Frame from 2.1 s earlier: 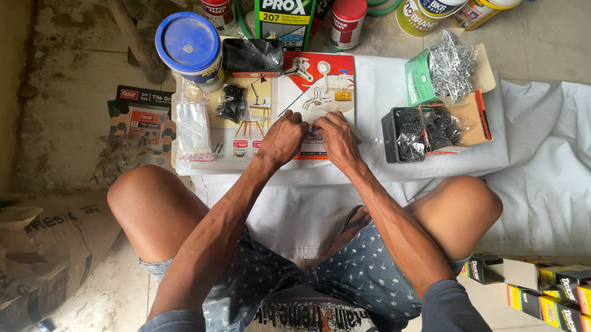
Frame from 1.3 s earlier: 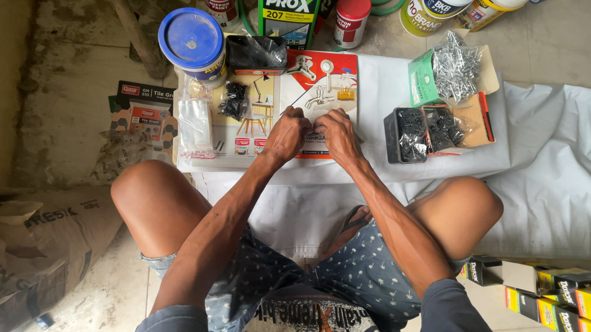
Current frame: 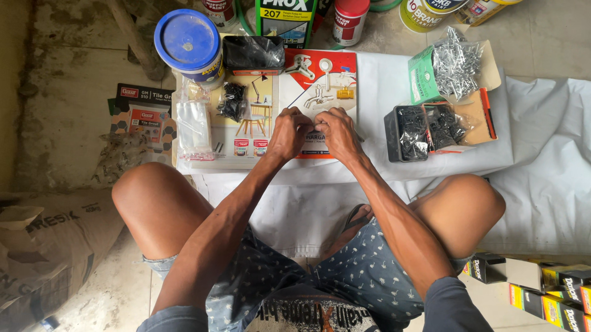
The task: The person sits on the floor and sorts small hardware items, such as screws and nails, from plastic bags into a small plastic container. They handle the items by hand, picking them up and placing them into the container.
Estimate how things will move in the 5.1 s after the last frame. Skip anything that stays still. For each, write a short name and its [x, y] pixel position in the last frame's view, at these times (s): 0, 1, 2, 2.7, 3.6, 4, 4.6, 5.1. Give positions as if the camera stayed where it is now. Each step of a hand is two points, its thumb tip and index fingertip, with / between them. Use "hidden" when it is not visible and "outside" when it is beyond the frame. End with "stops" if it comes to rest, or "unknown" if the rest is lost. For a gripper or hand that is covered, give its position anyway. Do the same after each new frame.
small clear bag of black screws: [314, 133] [315, 130] [310, 126] [309, 125] [308, 126] [314, 129] [234, 104] [232, 110]
small metal stapler: hidden hidden [319, 110] [315, 111] [356, 106] [351, 116] [344, 124] [344, 125]
left hand: [311, 128]/[313, 129] [307, 123]/[311, 124] [309, 125]/[311, 123] [307, 126]/[311, 124] [312, 133]/[305, 109] [318, 135]/[312, 119] [242, 123]/[228, 104] [268, 127]/[232, 107]
right hand: [317, 127]/[317, 127] [326, 120]/[327, 114] [317, 119]/[318, 103] [315, 116]/[314, 106] [353, 106]/[361, 100] [347, 121]/[355, 109] [341, 133]/[346, 121] [341, 134]/[345, 121]

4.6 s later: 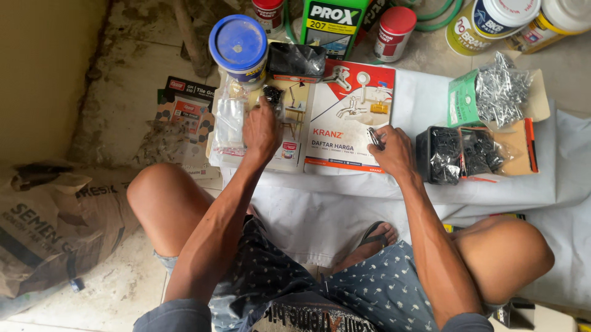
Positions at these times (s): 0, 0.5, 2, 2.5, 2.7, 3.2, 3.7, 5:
small clear bag of black screws: [271, 107] [268, 112] [262, 123] stops
small clear bag of black screws: hidden hidden [458, 139] [346, 144] [347, 144] [345, 145] stops
left hand: [275, 125]/[265, 106] [299, 132]/[268, 109] [353, 141]/[351, 118] [340, 156]/[344, 139] [341, 153]/[344, 140] [346, 154]/[347, 138] [346, 147]/[344, 133] [345, 152]/[344, 135]
right hand: [370, 146]/[376, 135] [371, 148]/[376, 136] [478, 139]/[483, 136] [348, 157]/[359, 136] [347, 154]/[356, 133] [349, 154]/[351, 133] [344, 150]/[351, 137] [344, 150]/[354, 132]

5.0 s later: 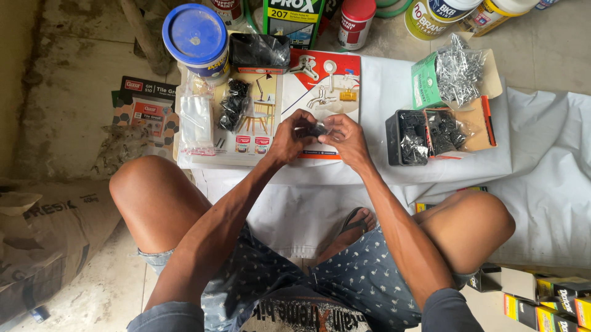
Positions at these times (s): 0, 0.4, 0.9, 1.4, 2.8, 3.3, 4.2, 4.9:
left hand: [319, 141]/[316, 123] [313, 141]/[318, 129] [315, 133]/[318, 124] [320, 130]/[321, 120] [320, 136]/[320, 132] [319, 128]/[318, 125] stops
right hand: [317, 139]/[326, 120] [315, 140]/[323, 116] [314, 139]/[321, 121] [321, 130]/[325, 125] [315, 134]/[319, 127] [323, 128]/[325, 122] [326, 125]/[334, 117] [327, 124]/[333, 119]

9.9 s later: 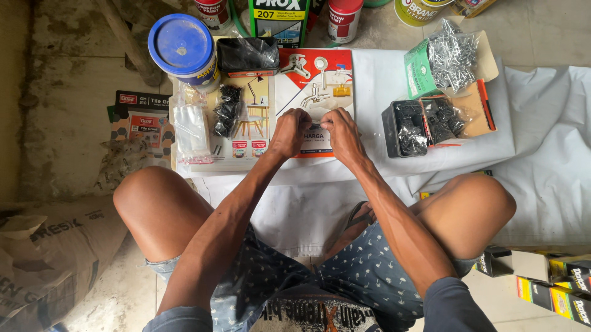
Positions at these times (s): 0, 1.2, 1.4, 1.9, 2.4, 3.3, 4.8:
small metal stapler: hidden hidden hidden [342, 121] [341, 126] [321, 110] [348, 119]
small clear bag of black screws: [315, 126] [315, 129] [315, 128] [316, 126] [316, 127] [311, 122] [302, 122]
right hand: [324, 123]/[324, 123] [323, 120]/[322, 121] [323, 119]/[323, 122] [341, 128]/[345, 114] [344, 135]/[348, 127] [318, 115]/[317, 107] [346, 127]/[353, 119]

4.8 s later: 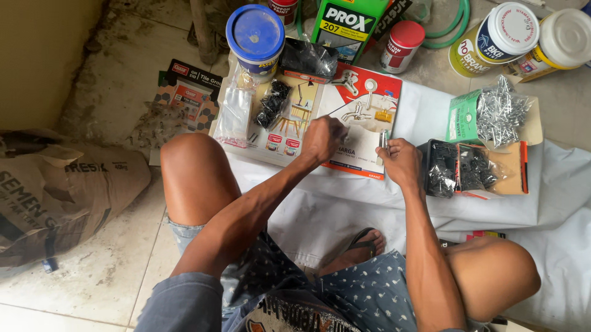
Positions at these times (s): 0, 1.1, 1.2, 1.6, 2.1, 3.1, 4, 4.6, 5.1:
small clear bag of black screws: [341, 134] [272, 104] stops
small clear bag of black screws: hidden hidden hidden [447, 178] [461, 172] [381, 135] [364, 132] [346, 139] [352, 137]
left hand: [342, 134]/[345, 133] [322, 125]/[313, 104] [328, 130]/[324, 115] [335, 136]/[334, 122] [352, 138]/[353, 127] [390, 147]/[391, 133] [367, 142]/[371, 127] [347, 150]/[353, 135] [352, 152]/[357, 132]
right hand: [379, 151]/[388, 145] [395, 147]/[399, 142] [429, 150]/[427, 144] [446, 180]/[448, 172] [469, 166]/[474, 168] [388, 126]/[394, 122] [383, 135]/[382, 136] [357, 148]/[358, 148] [359, 147]/[361, 143]

